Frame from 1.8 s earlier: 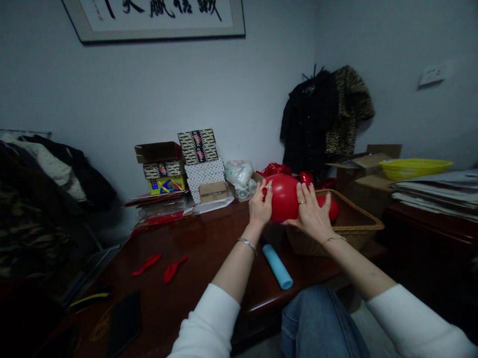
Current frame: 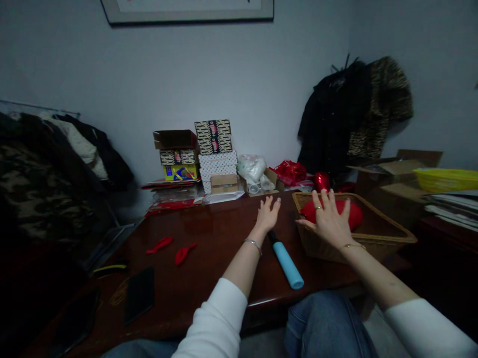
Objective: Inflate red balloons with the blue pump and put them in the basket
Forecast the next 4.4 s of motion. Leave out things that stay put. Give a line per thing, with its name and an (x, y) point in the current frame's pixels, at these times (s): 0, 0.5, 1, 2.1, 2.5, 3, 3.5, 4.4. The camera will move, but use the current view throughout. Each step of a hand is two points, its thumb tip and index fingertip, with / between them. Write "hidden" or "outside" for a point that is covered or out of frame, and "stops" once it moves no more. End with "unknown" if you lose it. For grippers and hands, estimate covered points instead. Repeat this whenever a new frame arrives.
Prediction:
red balloon: (161, 244) (161, 244) (161, 244) (164, 243) (185, 233) (215, 244) stops
blue hand pump: (287, 263) (287, 263) (287, 263) (287, 263) (287, 263) (288, 261) (252, 281) (247, 281)
left hand: (280, 202)/(274, 197) (236, 219)/(231, 214) (197, 241)/(189, 236) (159, 250)/(161, 250) (184, 236)/(186, 234) (214, 245)/(216, 243) stops
right hand: (301, 221)/(319, 191) (252, 231)/(260, 206) (233, 241)/(237, 221) (245, 252)/(245, 235) (260, 256)/(261, 239) (278, 257)/(280, 242) (247, 283)/(242, 260) (241, 283)/(237, 260)

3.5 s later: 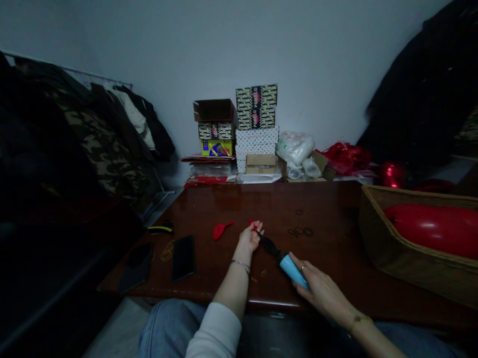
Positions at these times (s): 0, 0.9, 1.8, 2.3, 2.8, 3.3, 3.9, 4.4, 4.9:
red balloon: (253, 225) (251, 226) (243, 232) (241, 234) (236, 218) (221, 203) (230, 208) (222, 208) (224, 211)
blue hand pump: (300, 278) (294, 277) (283, 276) (280, 277) (274, 260) (286, 272) (279, 262) (278, 266) (288, 278)
left hand: (254, 225)/(254, 223) (254, 227)/(255, 226) (249, 230)/(257, 231) (246, 229)/(253, 233) (243, 213)/(249, 220) (232, 205)/(238, 210) (244, 214)/(248, 221) (235, 210)/(239, 216) (236, 212)/(240, 218)
right hand: (298, 282)/(291, 253) (291, 279)/(285, 252) (278, 275)/(275, 249) (273, 274)/(271, 247) (274, 266)/(272, 242) (292, 284)/(283, 253) (285, 272)/(276, 246) (287, 279)/(277, 252) (298, 294)/(286, 263)

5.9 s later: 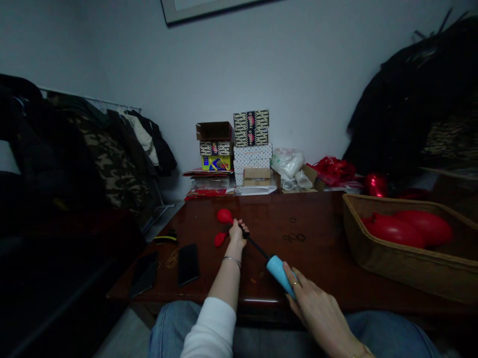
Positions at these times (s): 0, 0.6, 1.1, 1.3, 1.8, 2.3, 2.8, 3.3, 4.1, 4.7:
red balloon: (225, 216) (236, 216) (224, 216) (229, 216) (233, 216) (229, 216) (238, 216) (236, 228) (234, 215) (229, 216)
blue hand pump: (286, 279) (274, 259) (284, 282) (287, 284) (272, 261) (274, 273) (287, 280) (274, 268) (278, 269) (286, 284)
left hand: (236, 218)/(241, 222) (248, 222)/(251, 226) (236, 220)/(238, 224) (240, 220)/(243, 226) (239, 218)/(249, 226) (239, 220)/(243, 224) (245, 220)/(249, 227) (242, 223)/(246, 229) (246, 223)/(247, 228) (238, 222)/(240, 226)
right hand: (294, 291)/(283, 265) (280, 268)/(270, 247) (292, 295)/(280, 268) (296, 296)/(283, 270) (277, 269)/(270, 248) (282, 283)/(274, 258) (295, 289)/(284, 264) (281, 279)/(272, 255) (286, 280)/(276, 255) (296, 297)/(284, 270)

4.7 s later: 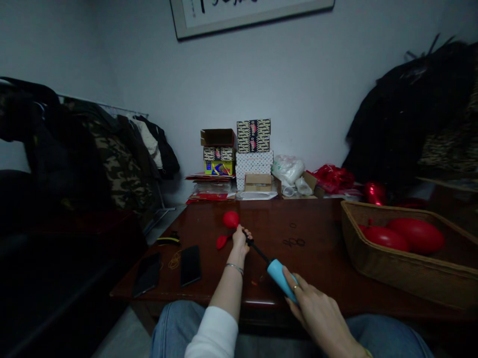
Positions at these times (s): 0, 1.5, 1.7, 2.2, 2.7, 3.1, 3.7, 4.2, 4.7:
red balloon: (232, 219) (233, 218) (238, 218) (234, 219) (242, 218) (241, 220) (239, 220) (242, 217) (229, 216)
blue hand pump: (286, 283) (288, 283) (281, 271) (283, 280) (288, 279) (274, 265) (296, 286) (276, 264) (292, 292)
left hand: (241, 224)/(243, 229) (244, 220)/(247, 227) (248, 222)/(251, 229) (243, 224)/(246, 229) (249, 224)/(252, 229) (251, 225)/(253, 231) (248, 223)/(251, 228) (247, 222)/(252, 229) (234, 220)/(240, 225)
right hand: (295, 296)/(284, 270) (296, 294)/(285, 270) (287, 280)/(279, 257) (290, 291)/(281, 267) (294, 288)/(286, 265) (280, 273)/(274, 251) (302, 297)/(294, 270) (278, 271)/(276, 249) (302, 304)/(291, 276)

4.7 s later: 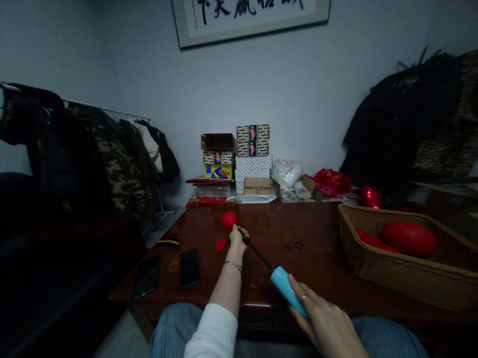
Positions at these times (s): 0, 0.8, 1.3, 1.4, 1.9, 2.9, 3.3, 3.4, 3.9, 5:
red balloon: (229, 219) (235, 225) (230, 223) (232, 222) (239, 225) (243, 224) (235, 222) (233, 221) (238, 221) (237, 219)
blue hand pump: (291, 292) (273, 273) (292, 294) (288, 289) (272, 269) (275, 269) (281, 278) (286, 286) (285, 281) (285, 280)
left hand: (234, 222)/(240, 228) (244, 228)/(247, 234) (238, 225)/(241, 231) (241, 226)/(244, 232) (249, 231)/(252, 236) (253, 231)/(255, 235) (245, 229)/(246, 232) (243, 227)/(244, 230) (248, 228)/(249, 232) (248, 227)/(249, 232)
right hand: (300, 304)/(290, 277) (279, 281)/(272, 260) (300, 305)/(289, 279) (297, 300)/(287, 275) (279, 276)/(272, 256) (281, 277)/(275, 257) (288, 290)/(280, 266) (295, 298)/(285, 273) (293, 290)/(283, 268) (291, 289)/(283, 266)

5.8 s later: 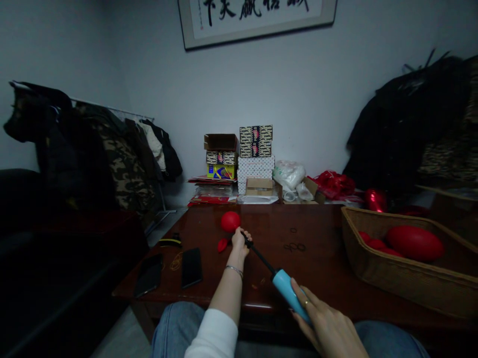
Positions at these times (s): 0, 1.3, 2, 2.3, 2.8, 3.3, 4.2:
red balloon: (231, 222) (234, 220) (239, 225) (228, 220) (240, 220) stops
blue hand pump: (293, 296) (298, 301) (277, 273) (291, 292) (281, 273) (274, 267) (286, 278)
left hand: (241, 225)/(242, 231) (240, 223)/(244, 231) (249, 229)/(251, 235) (236, 223)/(240, 230) (248, 223)/(255, 233) (250, 223)/(255, 229) (248, 224)/(251, 232)
right hand: (302, 310)/(292, 281) (305, 314)/(295, 285) (282, 281)/(276, 259) (299, 305)/(290, 277) (286, 281)/(280, 259) (278, 274)/(275, 253) (292, 287)/(285, 263)

